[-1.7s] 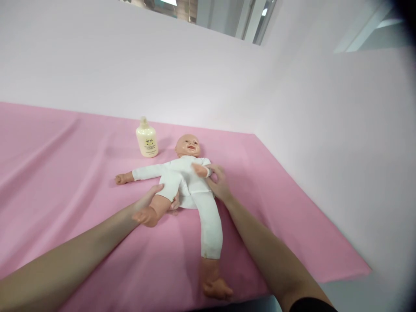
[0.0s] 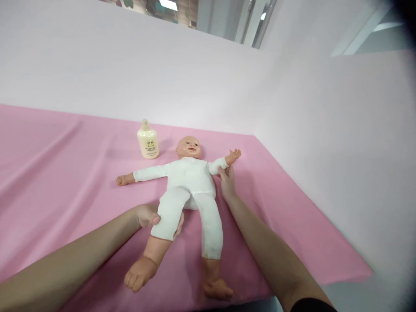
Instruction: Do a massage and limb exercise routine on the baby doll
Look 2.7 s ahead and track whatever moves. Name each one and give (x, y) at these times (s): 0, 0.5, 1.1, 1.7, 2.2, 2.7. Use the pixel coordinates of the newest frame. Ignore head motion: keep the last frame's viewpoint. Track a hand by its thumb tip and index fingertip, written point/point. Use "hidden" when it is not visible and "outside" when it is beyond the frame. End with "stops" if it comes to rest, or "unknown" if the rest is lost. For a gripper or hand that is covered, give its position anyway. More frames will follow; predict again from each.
left hand: (156, 222)/(174, 232) (161, 197)/(177, 213) (160, 206)/(175, 223) (162, 222)/(182, 229) (162, 220)/(184, 230) (163, 223)/(187, 233)
right hand: (218, 167)/(221, 164) (208, 173)/(211, 165) (211, 171)/(214, 165) (208, 174)/(211, 165) stops

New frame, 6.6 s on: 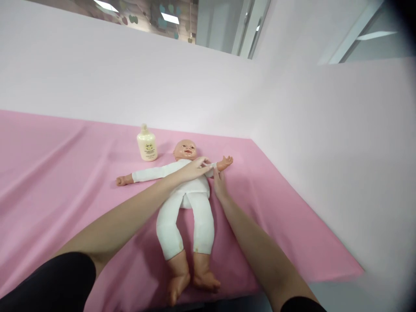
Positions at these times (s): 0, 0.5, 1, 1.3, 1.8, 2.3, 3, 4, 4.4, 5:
left hand: (213, 166)/(209, 166) (217, 178)/(219, 167) (217, 176)/(218, 169) (216, 177)/(218, 169) (217, 171)/(216, 172) (217, 177)/(217, 170) (217, 173)/(215, 172) stops

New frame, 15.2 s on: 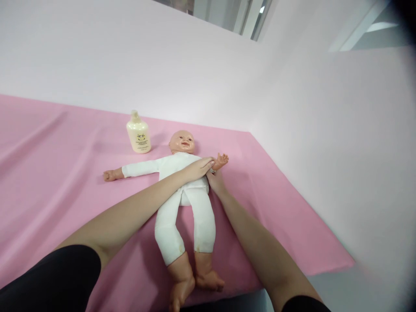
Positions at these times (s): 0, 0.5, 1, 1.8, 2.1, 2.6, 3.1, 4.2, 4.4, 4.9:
left hand: (215, 161)/(218, 165) (220, 166)/(216, 167) (215, 170)/(218, 166) stops
right hand: (204, 166)/(216, 152) (211, 162)/(216, 152) (216, 160)/(217, 151) (217, 159)/(217, 152) (218, 159)/(217, 151) (219, 158)/(218, 150) (216, 159)/(217, 151) stops

